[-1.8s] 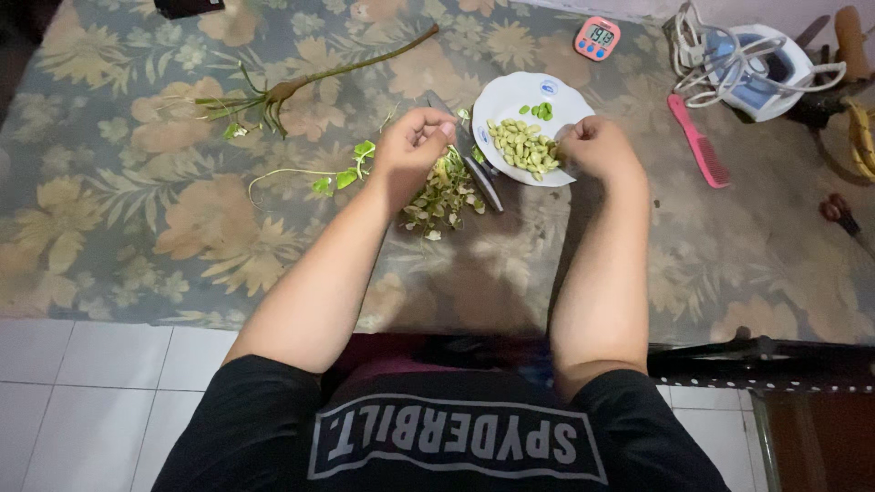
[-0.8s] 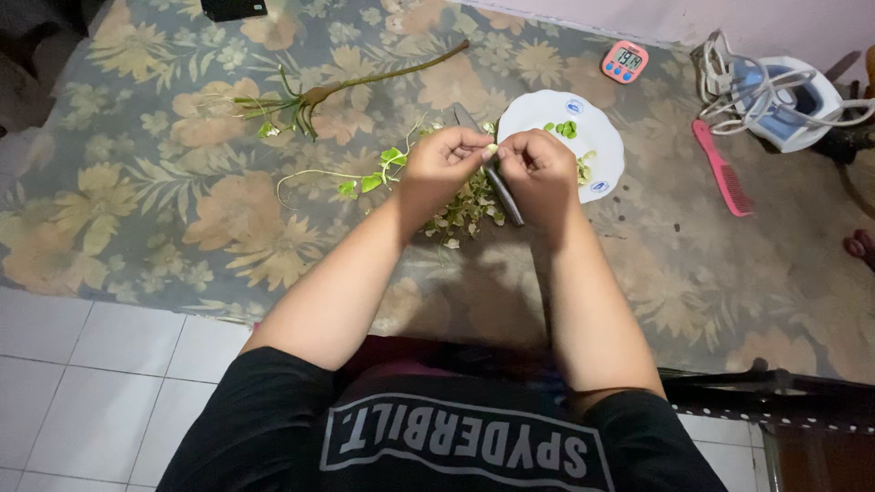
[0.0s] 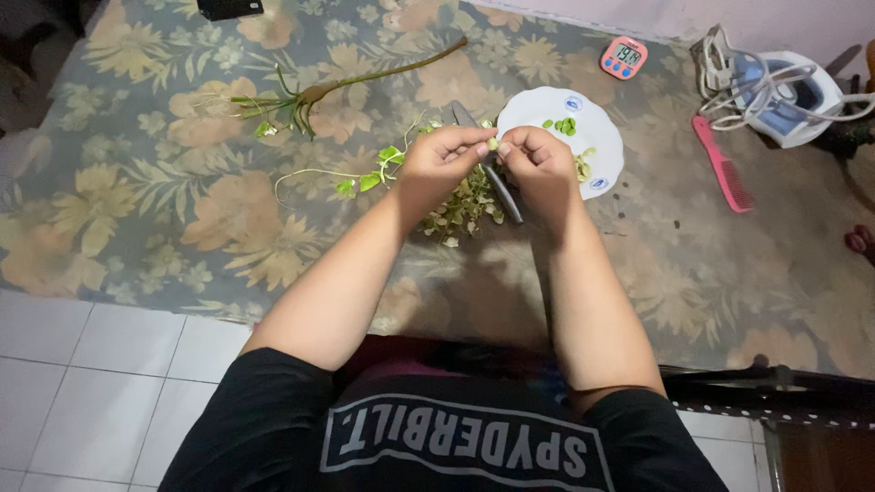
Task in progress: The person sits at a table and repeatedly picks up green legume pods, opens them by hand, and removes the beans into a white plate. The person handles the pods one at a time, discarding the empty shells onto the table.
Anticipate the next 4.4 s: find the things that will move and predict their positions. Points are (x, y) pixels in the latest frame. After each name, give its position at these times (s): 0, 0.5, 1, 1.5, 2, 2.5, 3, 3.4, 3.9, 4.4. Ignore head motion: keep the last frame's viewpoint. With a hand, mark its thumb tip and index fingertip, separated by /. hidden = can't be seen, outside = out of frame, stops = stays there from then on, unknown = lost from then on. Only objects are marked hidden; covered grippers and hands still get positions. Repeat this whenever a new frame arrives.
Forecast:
pale green bean: (492, 144) (488, 141) (479, 131) (476, 128) (485, 141) (489, 145) (488, 142) (492, 146) (493, 148) (487, 145)
left hand: (485, 150)/(492, 134) (481, 148)/(493, 134) (472, 135)/(479, 123) (469, 133)/(474, 119) (476, 145)/(482, 136) (482, 149)/(484, 139) (480, 146)/(486, 136) (485, 153)/(487, 145) (485, 153)/(488, 146) (477, 150)/(485, 133)
right hand: (503, 146)/(499, 147) (499, 147)/(495, 149) (497, 148)/(494, 150) (486, 153)/(478, 149) (490, 145)/(490, 142) (499, 147)/(502, 149) (495, 148)/(498, 140) (498, 153)/(500, 149) (501, 155)/(506, 154) (494, 147)/(495, 150)

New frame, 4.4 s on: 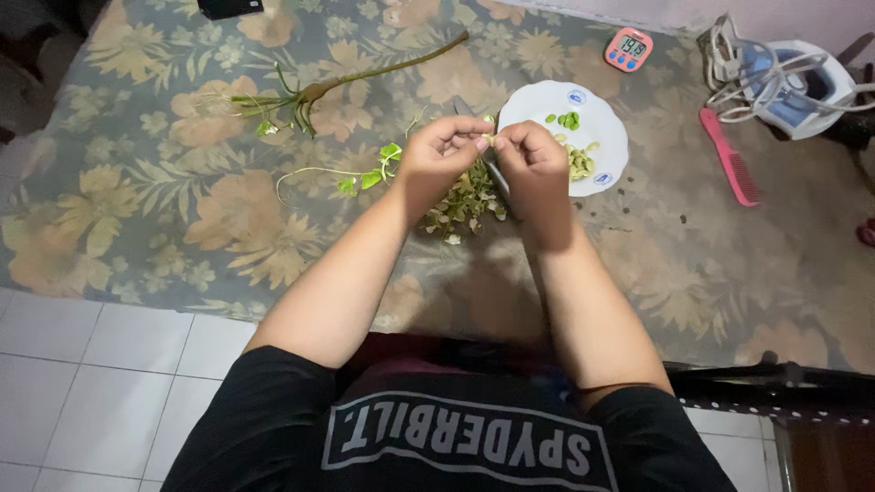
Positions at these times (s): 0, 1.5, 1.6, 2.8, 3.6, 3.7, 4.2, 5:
pale green bean: (489, 139) (485, 145) (484, 145) (488, 141) (488, 135) (488, 134) (470, 121) (476, 124)
left hand: (479, 145)/(488, 127) (485, 152)/(483, 121) (486, 149)/(483, 119) (478, 149)/(484, 117) (481, 145)/(481, 110) (479, 145)/(480, 112) (462, 127)/(462, 96) (470, 133)/(468, 102)
right hand: (497, 141)/(498, 144) (494, 143)/(497, 141) (494, 142)/(498, 140) (498, 139)/(501, 141) (511, 132)/(509, 133) (513, 129)/(512, 132) (475, 151)/(483, 158) (496, 134)/(486, 129)

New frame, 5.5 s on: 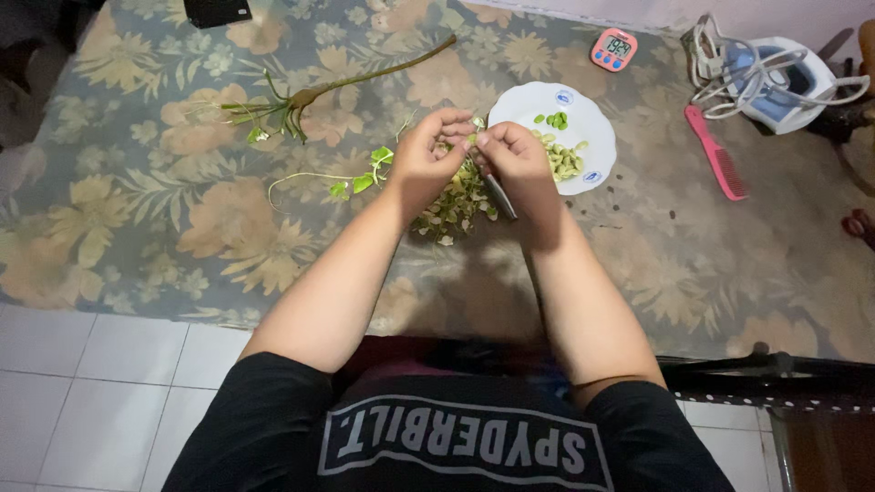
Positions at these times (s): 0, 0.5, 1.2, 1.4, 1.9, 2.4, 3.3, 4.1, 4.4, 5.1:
pale green bean: (472, 138) (588, 128) (586, 115) hidden hidden hidden hidden hidden hidden hidden
left hand: (464, 143)/(466, 115) (477, 149)/(478, 133) (476, 147)/(480, 139) (468, 141)/(470, 133) (467, 144)/(468, 138) (468, 141)/(468, 138) (468, 147)/(468, 135) (469, 150)/(467, 144) (471, 152)/(467, 146) (466, 146)/(472, 127)
right hand: (484, 139)/(479, 147) (598, 123)/(603, 128) (595, 112)/(598, 114) (612, 106)/(615, 110) (585, 146)/(585, 146) (576, 146)/(575, 146) (482, 142)/(476, 140) (481, 147)/(484, 147) stops

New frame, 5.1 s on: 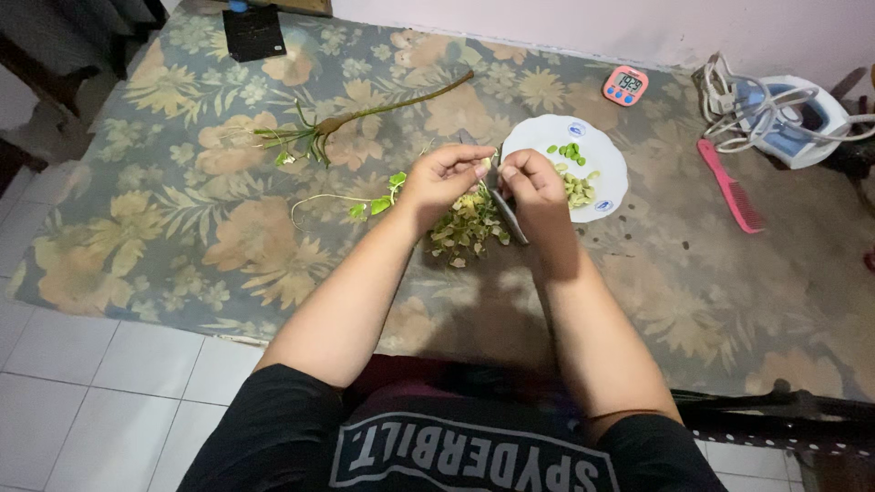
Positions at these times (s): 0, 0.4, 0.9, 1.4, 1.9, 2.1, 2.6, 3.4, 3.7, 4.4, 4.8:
left hand: (483, 170)/(489, 152) (485, 173)/(488, 148) (488, 177)/(487, 169) (485, 174)/(493, 158) (481, 169)/(490, 158) (479, 163)/(486, 150) (472, 156)/(478, 142) (490, 175)/(490, 169) (492, 178)/(491, 171) (481, 170)/(492, 156) (477, 160)/(483, 149)
right hand: (504, 169)/(502, 171) (497, 170)/(495, 166) (503, 175)/(507, 175) (502, 173)/(501, 175) (499, 173)/(498, 175) (500, 172)/(500, 173) (489, 180)/(484, 173) (498, 171)/(503, 172) (500, 173)/(507, 174) (507, 170)/(505, 171) (510, 168)/(510, 171)

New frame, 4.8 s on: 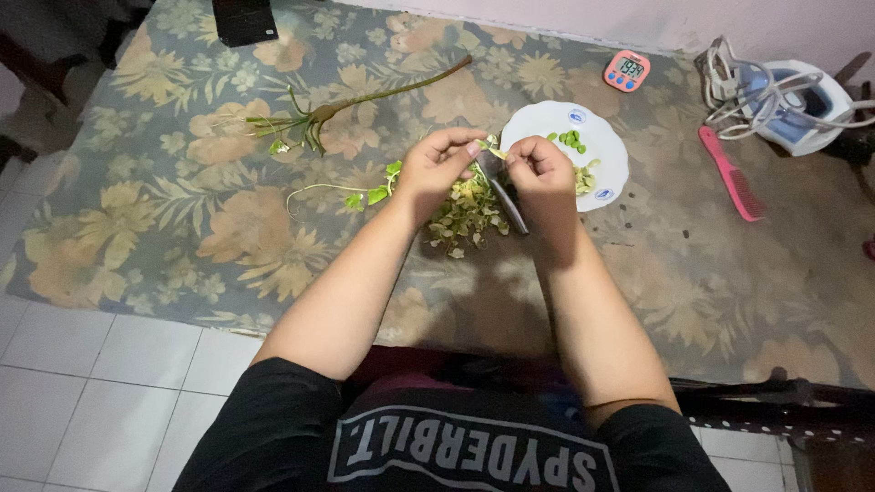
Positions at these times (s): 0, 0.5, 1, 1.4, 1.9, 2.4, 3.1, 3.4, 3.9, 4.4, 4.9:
pale green bean: (484, 145) (480, 138) (491, 152) (491, 154) (491, 153) (492, 154) (475, 136) (461, 123) (490, 156) (597, 132) hidden
left hand: (475, 149)/(481, 137) (468, 145)/(471, 135) (477, 157)/(487, 150) (478, 158)/(486, 156) (479, 156)/(485, 151) (478, 154)/(490, 143) (464, 146)/(470, 123) (455, 132)/(457, 114) (481, 158)/(483, 133) (471, 145)/(475, 140) (470, 147)/(476, 142)
right hand: (509, 157)/(509, 160) (488, 160)/(495, 161) (492, 160)/(495, 156) (502, 154)/(494, 161) (507, 151)/(500, 156) (506, 148)/(499, 155) (516, 142)/(510, 144) (479, 165)/(471, 158) (503, 153)/(496, 151) (604, 124)/(604, 135) (613, 164)/(604, 154)

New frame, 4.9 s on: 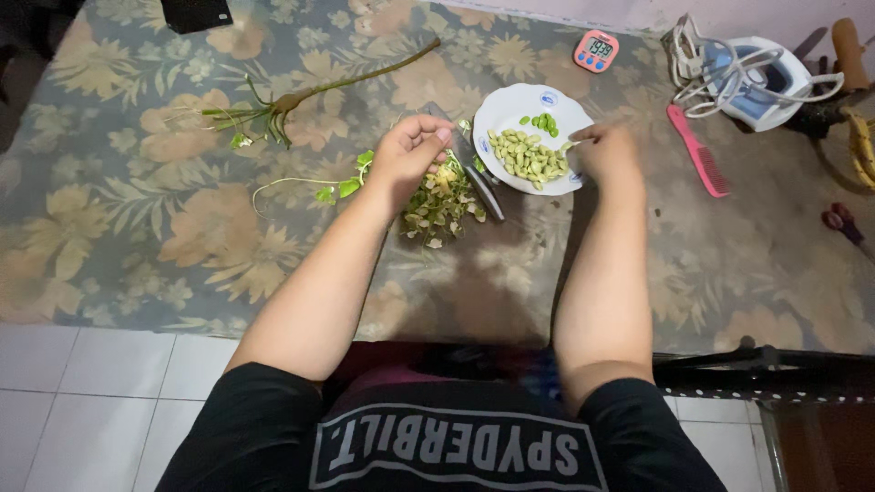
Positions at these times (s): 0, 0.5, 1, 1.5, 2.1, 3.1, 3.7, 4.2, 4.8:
pale green bean: hidden (537, 122) (457, 141) (460, 152) (460, 149) (463, 151) (463, 148) (452, 133) (463, 150)
left hand: (443, 135)/(448, 130) (445, 135)/(450, 132) (451, 145)/(455, 131) (455, 155)/(456, 148) (452, 152)/(460, 138) (453, 152)/(458, 150) (452, 155)/(469, 143) (444, 137)/(457, 133) (460, 156)/(468, 157)
right hand: (586, 147)/(577, 137) (542, 123)/(541, 121) (466, 145)/(464, 144) (469, 153)/(473, 153) (473, 152)/(472, 156) (473, 152)/(477, 152) (472, 153)/(471, 152) (472, 148)/(475, 165) (471, 143)/(468, 145)

